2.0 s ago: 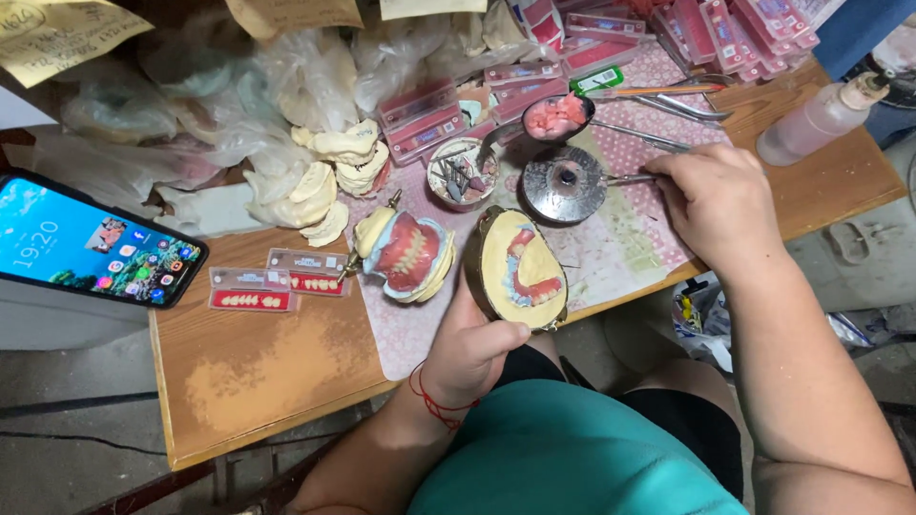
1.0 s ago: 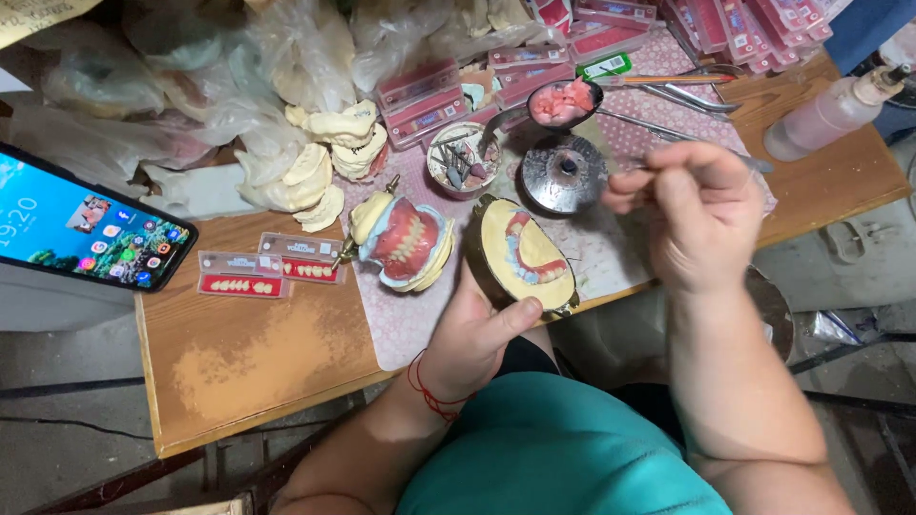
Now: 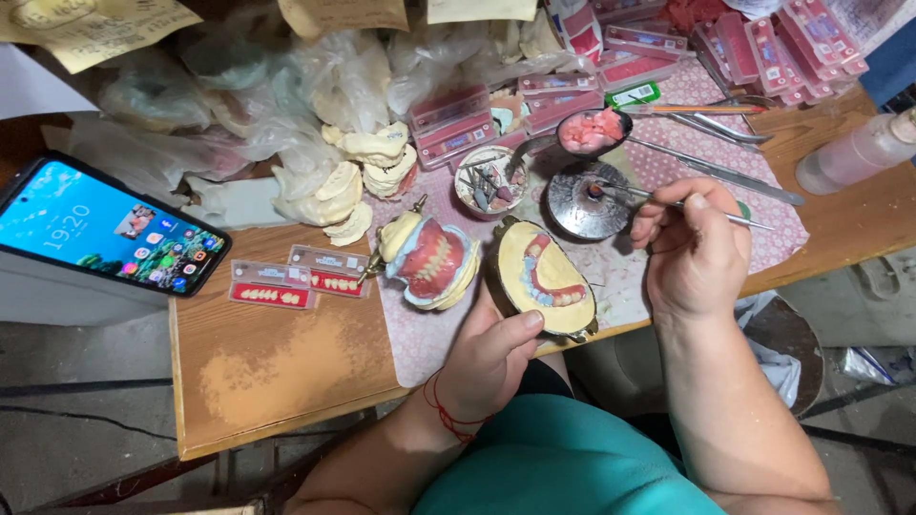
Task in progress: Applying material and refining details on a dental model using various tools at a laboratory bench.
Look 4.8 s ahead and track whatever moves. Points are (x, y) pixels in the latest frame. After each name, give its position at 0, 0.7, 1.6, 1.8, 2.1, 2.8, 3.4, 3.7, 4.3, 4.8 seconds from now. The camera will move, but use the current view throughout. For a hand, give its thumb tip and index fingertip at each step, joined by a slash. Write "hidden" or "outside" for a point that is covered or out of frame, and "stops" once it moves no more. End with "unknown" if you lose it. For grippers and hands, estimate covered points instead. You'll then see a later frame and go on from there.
double-ended metal wax spatula: (683, 205) (683, 199) (691, 207) (680, 206) (683, 207) (685, 208) (687, 207) (689, 209) (648, 318) (744, 270)
left hand: (540, 317)/(527, 241) (556, 315)/(554, 242) (539, 301)/(537, 241) (517, 292)/(527, 235) (511, 289)/(529, 237) (507, 286)/(533, 242) (486, 281)/(534, 252) (484, 278)/(535, 250) (494, 279)/(546, 251) (488, 276)/(534, 248)
right hand: (693, 199)/(665, 194) (703, 201)/(681, 197) (696, 198)/(672, 199) (690, 200)/(668, 199) (690, 200)/(666, 199) (691, 201)/(666, 199) (691, 201)/(666, 198) (693, 201)/(667, 198) (665, 384)/(641, 339) (683, 313)/(692, 278)

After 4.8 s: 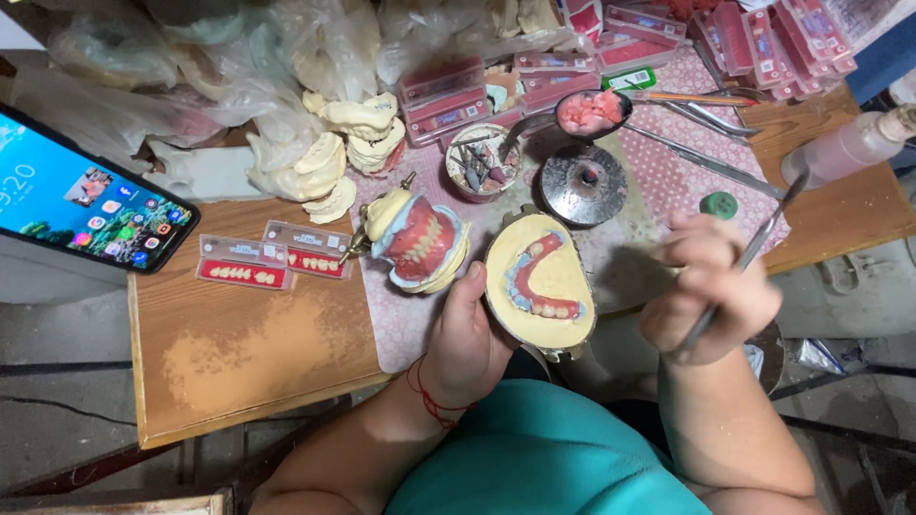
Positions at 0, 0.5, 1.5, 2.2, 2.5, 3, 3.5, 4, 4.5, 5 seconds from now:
double-ended metal wax spatula: (743, 266) (673, 207) (674, 208) (609, 318) (602, 303) (606, 305) (607, 304) (618, 294) (629, 293) (697, 214)
left hand: (480, 264)/(527, 238) (489, 265)/(527, 239) (491, 266)/(530, 239) (498, 276)/(530, 243) (495, 272)/(530, 244) (494, 271)/(532, 244) (491, 272)/(529, 243) (497, 263)/(538, 238) (506, 264)/(555, 234) (493, 271)/(534, 240)
right hand: (680, 308)/(690, 272) (674, 199)/(657, 187) (679, 206)/(656, 190) (624, 341)/(579, 310) (629, 339)/(581, 307) (627, 334)/(584, 301) (628, 332)/(586, 300) (625, 319)/(587, 288) (633, 313)/(594, 284) (682, 214)/(671, 189)

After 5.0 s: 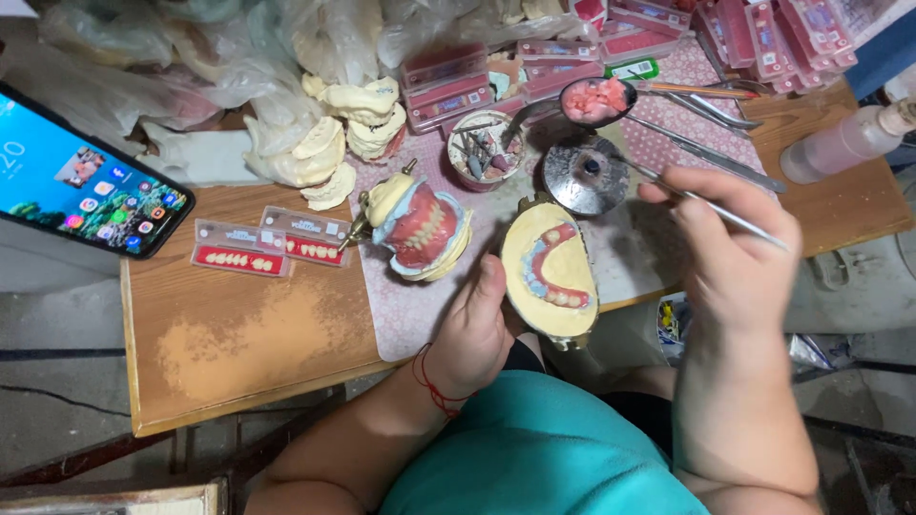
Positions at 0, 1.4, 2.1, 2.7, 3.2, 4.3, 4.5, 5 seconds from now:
metal flask with plaster denture model: (550, 270) (570, 315) (567, 319) (566, 320) (567, 319) (562, 317) (559, 314) (546, 291)
double-ended metal wax spatula: (697, 202) (719, 255) (698, 249) (704, 253) (713, 257) (699, 245) (726, 252) (664, 198)
left hand: (492, 258)/(533, 229) (528, 273)/(597, 255) (527, 273)/(595, 264) (523, 270)/(589, 279) (525, 269)/(598, 259) (512, 264)/(583, 278) (507, 260)/(575, 282) (485, 245)/(555, 246)
right hand: (682, 202)/(671, 177) (721, 259)/(680, 265) (715, 238)/(683, 249) (717, 244)/(685, 256) (719, 252)/(685, 259) (722, 235)/(681, 241) (745, 251)/(694, 243) (679, 194)/(649, 171)

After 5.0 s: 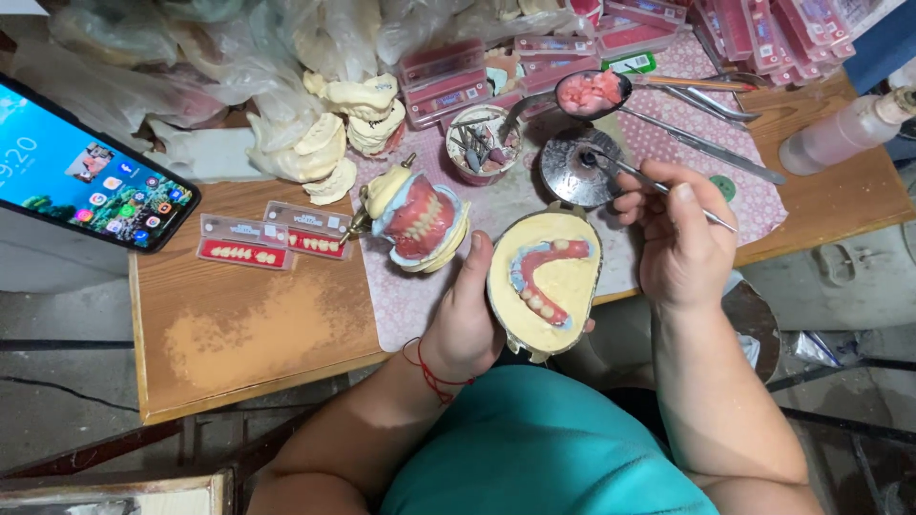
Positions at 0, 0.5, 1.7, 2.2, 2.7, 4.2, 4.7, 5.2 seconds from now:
double-ended metal wax spatula: (664, 190) (662, 192) (662, 193) (616, 301) (603, 300) (596, 302) (603, 306) (606, 307)
right hand: (679, 186)/(649, 165) (681, 193)/(651, 174) (682, 195)/(650, 175) (640, 334)/(600, 295) (616, 344)/(586, 298) (617, 345)/(578, 305) (617, 340)/(576, 306) (629, 345)/(584, 304)

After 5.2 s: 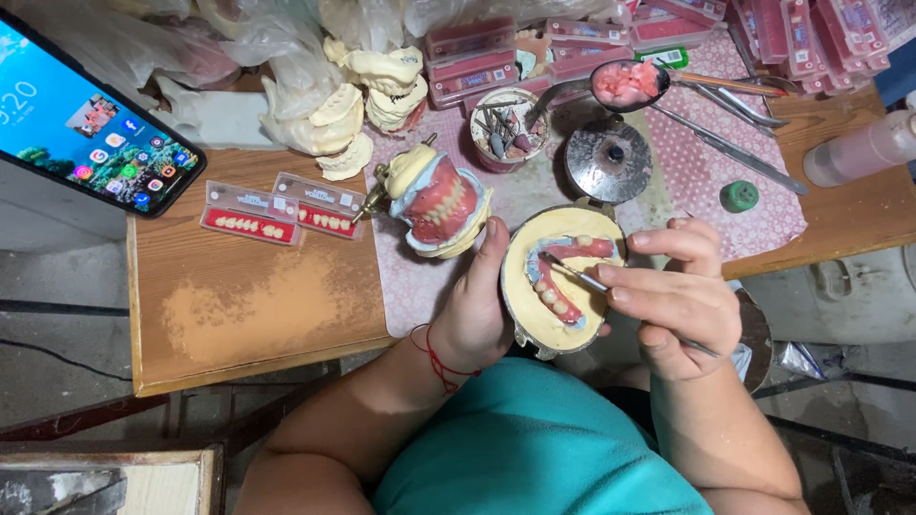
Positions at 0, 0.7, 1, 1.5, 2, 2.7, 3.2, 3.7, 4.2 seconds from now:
metal flask with plaster denture model: (563, 279) (562, 281) (563, 283) (566, 285) (570, 291) (570, 282) (575, 267) (590, 280) (568, 262)
double-ended metal wax spatula: (630, 305) (622, 311) (636, 316) (623, 310) (642, 312) (704, 173) (702, 176) stops
left hand: (509, 214)/(582, 231) (507, 212)/(580, 243) (509, 207)/(586, 257) (516, 211)/(588, 267) (507, 227)/(591, 254) (525, 272)/(550, 203) (563, 311)/(538, 198) (581, 352)/(544, 212) (566, 328)/(536, 206)
right hand: (652, 345)/(606, 301) (656, 358)/(603, 313) (672, 358)/(614, 318) (656, 351)/(604, 314) (677, 337)/(627, 323) (732, 173)/(698, 160) (715, 176)/(698, 158) stops

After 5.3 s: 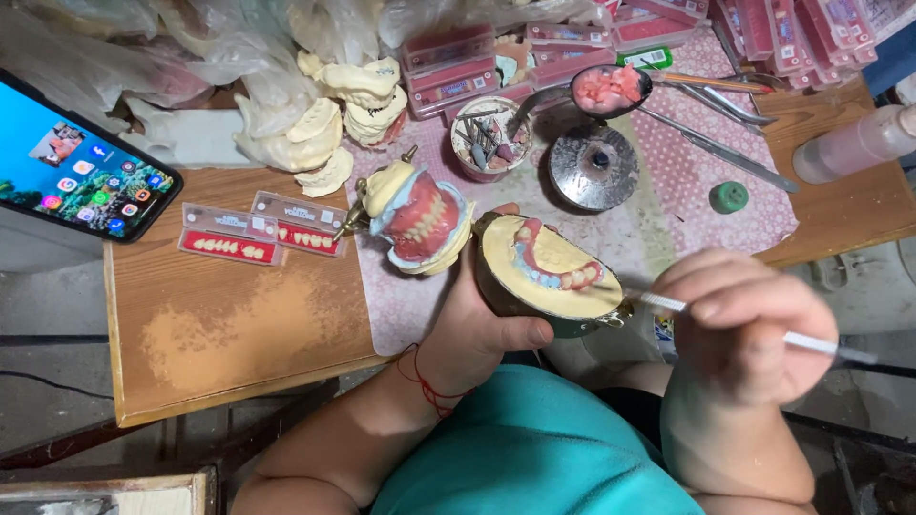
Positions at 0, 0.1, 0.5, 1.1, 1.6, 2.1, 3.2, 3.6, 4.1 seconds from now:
metal flask with plaster denture model: (548, 273) (549, 273) (549, 271) (551, 271) (554, 274) (553, 281) (556, 300) stops
double-ended metal wax spatula: (741, 325) (707, 342) (691, 359) (648, 406) (717, 351) (740, 332) (714, 256) (709, 255) (730, 265)
left hand: (540, 335)/(512, 213) (540, 335)/(513, 213) (547, 331)/(508, 211) (559, 332)/(511, 211) (557, 333)/(515, 211) (560, 344)/(526, 222) (551, 357)/(536, 223) (555, 356)/(544, 224) (555, 355)/(545, 224)
right hand: (754, 326)/(703, 309) (726, 351)/(676, 328) (689, 379)/(650, 343) (625, 420)/(609, 370) (703, 366)/(667, 328) (714, 327)/(679, 319) (727, 248)/(700, 254) (720, 243)/(692, 256) (732, 259)/(704, 264)

